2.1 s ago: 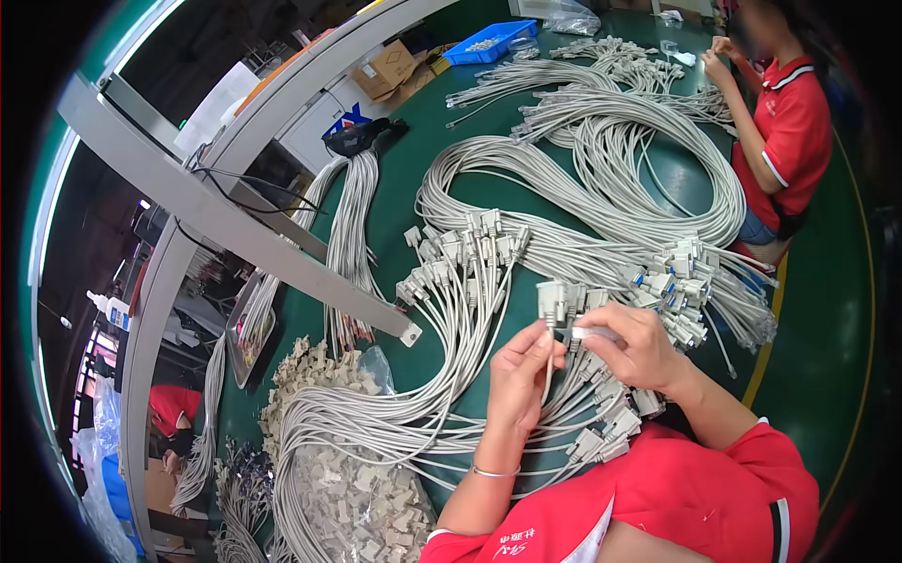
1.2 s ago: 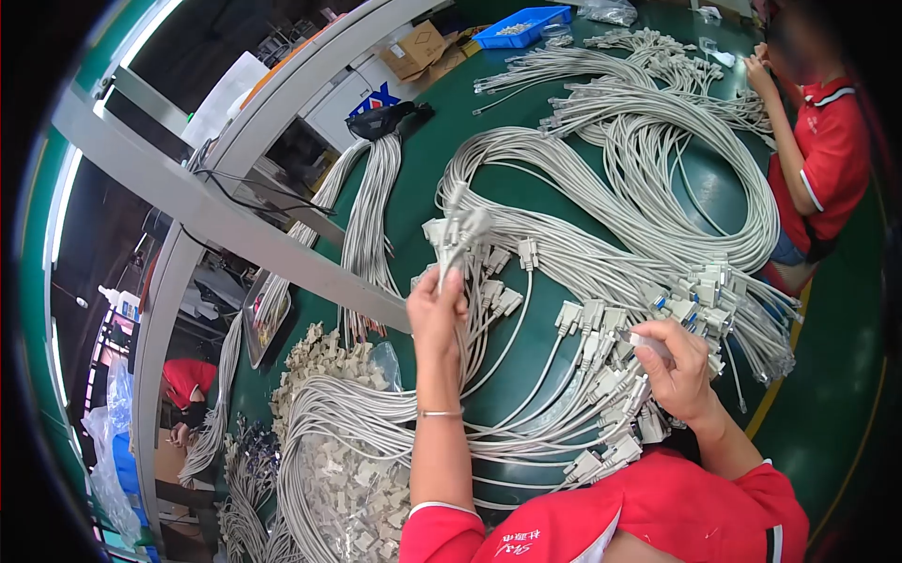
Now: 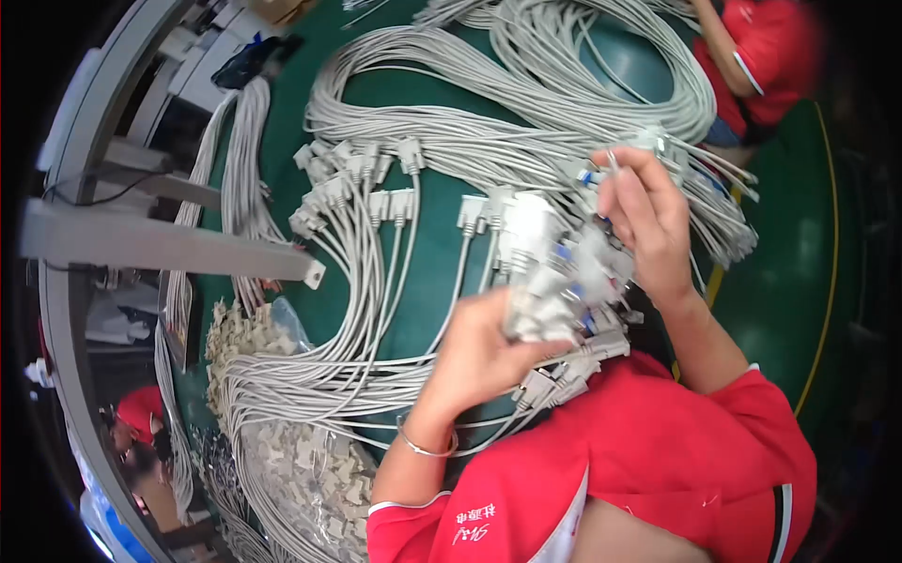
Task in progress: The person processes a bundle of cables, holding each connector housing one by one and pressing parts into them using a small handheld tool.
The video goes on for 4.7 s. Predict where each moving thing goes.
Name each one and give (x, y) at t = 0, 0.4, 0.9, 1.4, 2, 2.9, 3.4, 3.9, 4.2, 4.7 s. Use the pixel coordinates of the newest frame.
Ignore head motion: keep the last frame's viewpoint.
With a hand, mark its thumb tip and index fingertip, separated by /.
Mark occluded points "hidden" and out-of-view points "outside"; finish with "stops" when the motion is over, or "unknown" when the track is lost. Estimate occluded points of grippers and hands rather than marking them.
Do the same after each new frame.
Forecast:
small metal hand tool: (613, 166) (630, 159) (628, 170) (504, 216) (470, 248) (459, 256) (488, 275) (469, 260) (470, 259) (482, 275)
bunch of grey cables with connectors: (552, 274) (615, 357) (432, 289) (374, 252) (347, 267) (344, 276) (359, 269) (354, 275) stops
left hand: (563, 344)/(557, 306) (556, 379)/(598, 331) (480, 319)/(456, 295) (430, 259)/(426, 245) (427, 262)/(406, 243) (432, 272)/(415, 247) (438, 267)/(417, 249) (442, 273)/(427, 262) (445, 276)/(429, 262) (446, 287)/(428, 246)
right hand: (623, 173)/(598, 155) (645, 168)/(614, 152) (642, 182)/(613, 166) (510, 226)/(496, 204) (470, 261)/(466, 233) (467, 268)/(463, 247) (511, 283)/(505, 264) (477, 270)/(477, 250) (477, 269)/(477, 249) (488, 285)/(483, 261)

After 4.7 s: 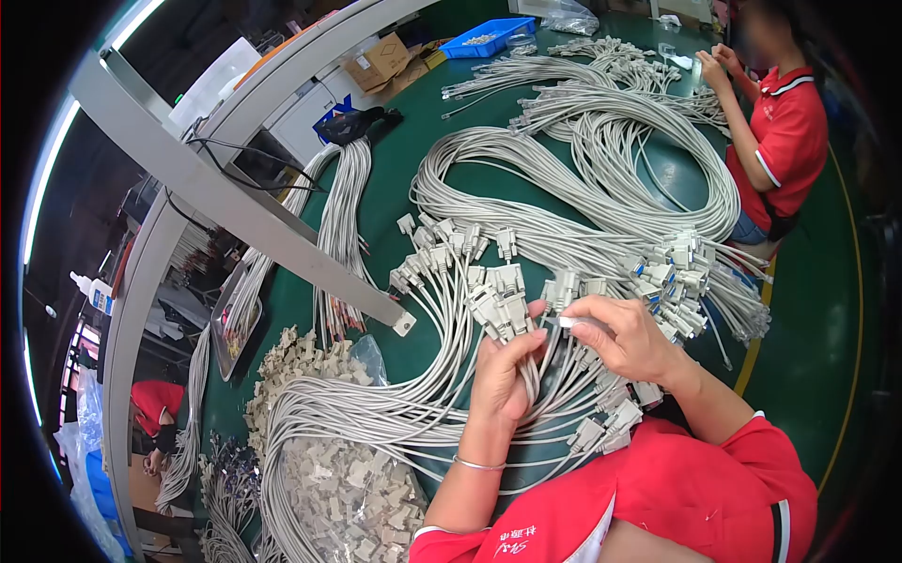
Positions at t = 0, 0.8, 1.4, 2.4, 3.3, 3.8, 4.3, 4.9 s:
small metal hand tool: (572, 322) (572, 286) (569, 291) (540, 333) (599, 251) (597, 271) (568, 293) (549, 322)
bunch of grey cables with connectors: (500, 303) (507, 297) (493, 300) (485, 302) (548, 308) (529, 297) (502, 300) (497, 303)
left hand: (544, 331)/(529, 304) (519, 309)/(535, 313) (512, 312)/(515, 299) (488, 312)/(503, 307) (572, 354)/(583, 334) (539, 317)/(557, 317) (511, 310)/(524, 313) (503, 312)/(519, 320)
right hand: (577, 328)/(573, 314) (557, 301)/(546, 301) (559, 305)/(556, 294) (551, 338)/(542, 325) (588, 261)/(572, 249) (573, 274)/(557, 274) (575, 303)/(561, 283) (558, 326)/(560, 318)

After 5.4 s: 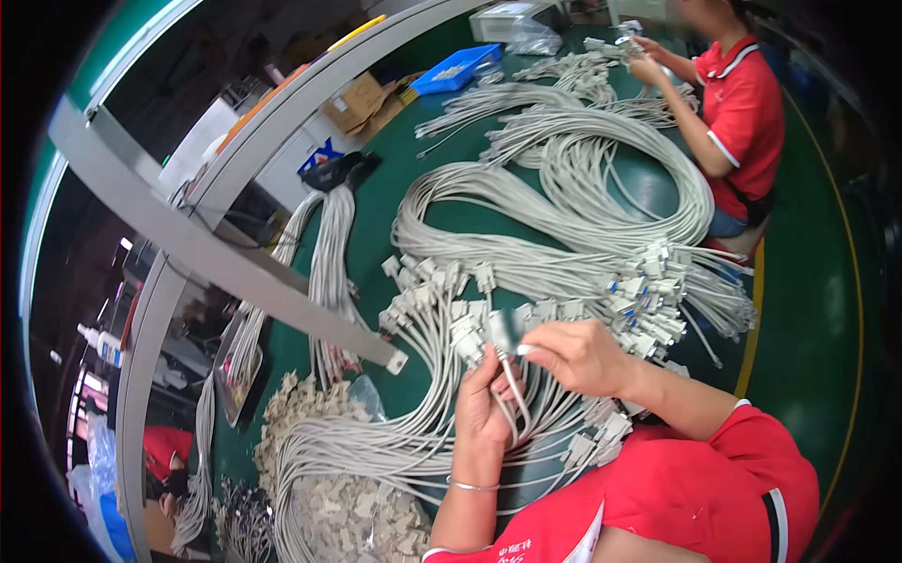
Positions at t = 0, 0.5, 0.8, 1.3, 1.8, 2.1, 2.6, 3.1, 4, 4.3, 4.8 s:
small metal hand tool: (524, 349) (561, 335) (566, 315) (570, 296) (559, 308) (533, 330) (519, 349) (551, 336) (523, 339) (521, 343) (534, 337)
bunch of grey cables with connectors: (482, 334) (499, 332) (510, 317) (491, 325) (509, 329) (482, 332) (479, 334) (473, 322) (470, 329) (469, 332) (480, 327)
left hand: (482, 347)/(500, 347) (524, 355)/(528, 342) (534, 359)/(535, 345) (510, 351)/(515, 343) (517, 342)/(525, 352) (483, 343)/(502, 350) (478, 344)/(495, 348) (504, 349)/(504, 333) (509, 352)/(501, 344) (512, 354)/(497, 349) (519, 353)/(506, 348)
right hand: (531, 354)/(533, 345) (543, 355)/(545, 325) (543, 331)/(541, 308) (544, 307)/(535, 306) (536, 318)/(529, 314) (538, 338)/(528, 325) (527, 355)/(523, 341) (545, 345)/(547, 331) (533, 346)/(533, 334) (534, 350)/(536, 338) (537, 342)/(537, 330)

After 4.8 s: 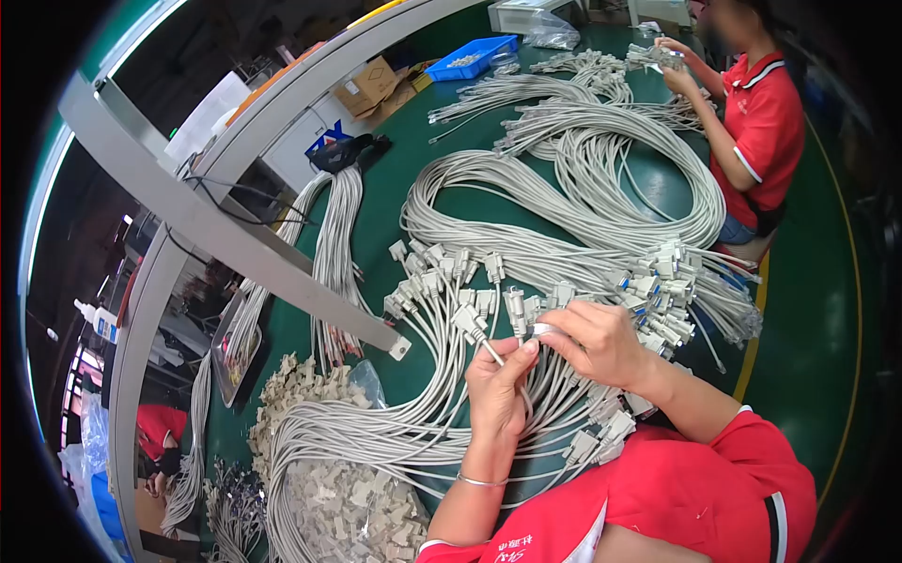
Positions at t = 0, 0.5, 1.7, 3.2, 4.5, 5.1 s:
small metal hand tool: (547, 329) (582, 309) (545, 302) (548, 325) (606, 301) hidden
bunch of grey cables with connectors: (490, 317) (537, 312) (501, 301) (507, 302) hidden hidden
bunch of grey cables with connectors: hidden hidden (446, 268) (446, 268) (431, 259) (523, 319)
left hand: (530, 345)/(516, 339) (553, 346)/(557, 355) (516, 339)/(508, 328) (512, 341)/(511, 325) (426, 283)/(425, 280) (539, 355)/(532, 318)
right hand: (550, 335)/(550, 322) (568, 318)/(565, 282) (551, 309)/(544, 302) (547, 338)/(548, 320) (600, 306)/(601, 296) (600, 239)/(576, 211)

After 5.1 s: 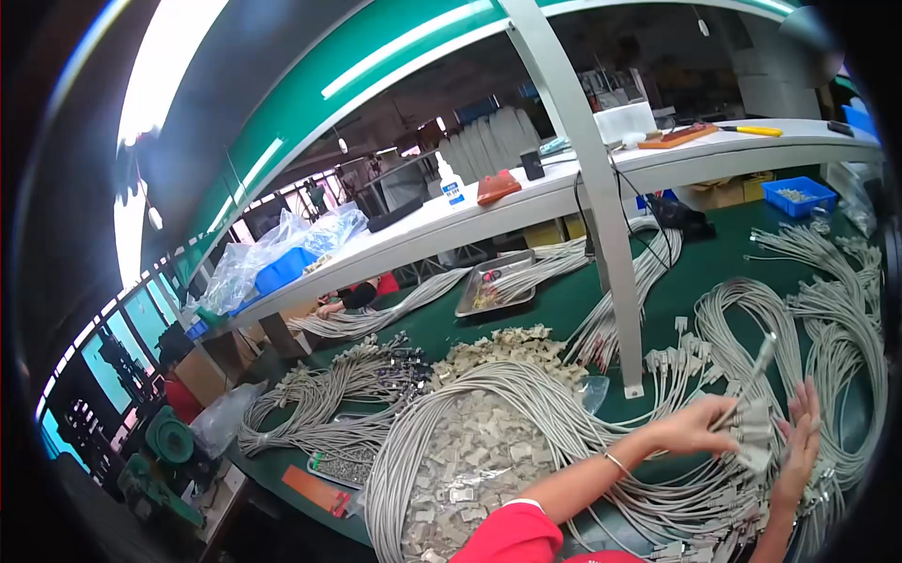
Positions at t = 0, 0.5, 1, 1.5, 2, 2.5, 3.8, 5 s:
small metal hand tool: hidden hidden (760, 451) (769, 446) (767, 390) hidden (765, 420) (713, 442)
bunch of grey cables with connectors: (750, 419) (757, 432) (748, 440) (715, 399) (709, 392) (708, 404) (713, 418) (697, 406)
left hand: (735, 450)/(746, 428) (750, 458)/(752, 440) (748, 466)/(737, 471) (719, 406)/(724, 422) (713, 427)/(715, 437) (725, 429)/(721, 438) (715, 439)/(719, 426) (700, 409)/(705, 415)
right hand: (807, 409)/(807, 383) (778, 434)/(776, 415) (766, 441)/(760, 416) (763, 431)/(752, 416) (781, 373)/(735, 350) (819, 448)/(787, 457) (750, 422)/(744, 416) (719, 449)/(722, 443)

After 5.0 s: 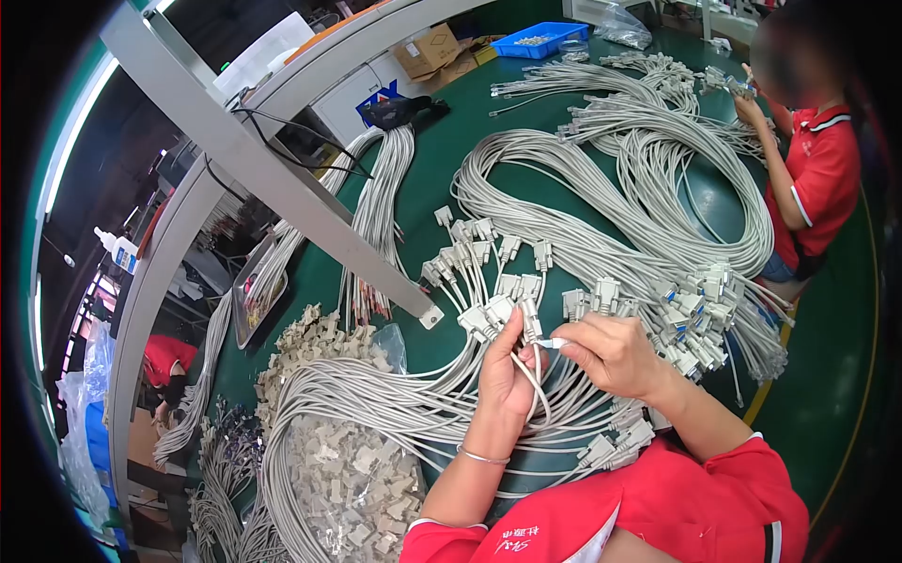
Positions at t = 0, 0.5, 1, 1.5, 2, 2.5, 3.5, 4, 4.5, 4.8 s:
small metal hand tool: (552, 342) (550, 339) (553, 341) (598, 294) (591, 299) (576, 322) (554, 340) (620, 306) (649, 304) (639, 305)
bunch of grey cables with connectors: (500, 315) (499, 315) (505, 316) (531, 325) (528, 324) (514, 324) (500, 317) (557, 318) (591, 320) (572, 312)
left hand: (510, 310)/(522, 311) (512, 310)/(524, 310) (519, 312)/(531, 311) (568, 344)/(574, 323) (547, 322)/(558, 316) (533, 318)/(544, 311) (513, 313)/(523, 313) (578, 327)/(568, 307) (595, 341)/(580, 309) (582, 337)/(577, 334)
right hand: (566, 347)/(566, 336) (564, 343)/(563, 334) (568, 348)/(568, 336) (576, 305)/(575, 297) (575, 306)/(563, 305) (583, 328)/(573, 307) (572, 344)/(570, 334) (600, 312)/(594, 288) (623, 318)/(611, 298) (613, 302)/(603, 284)

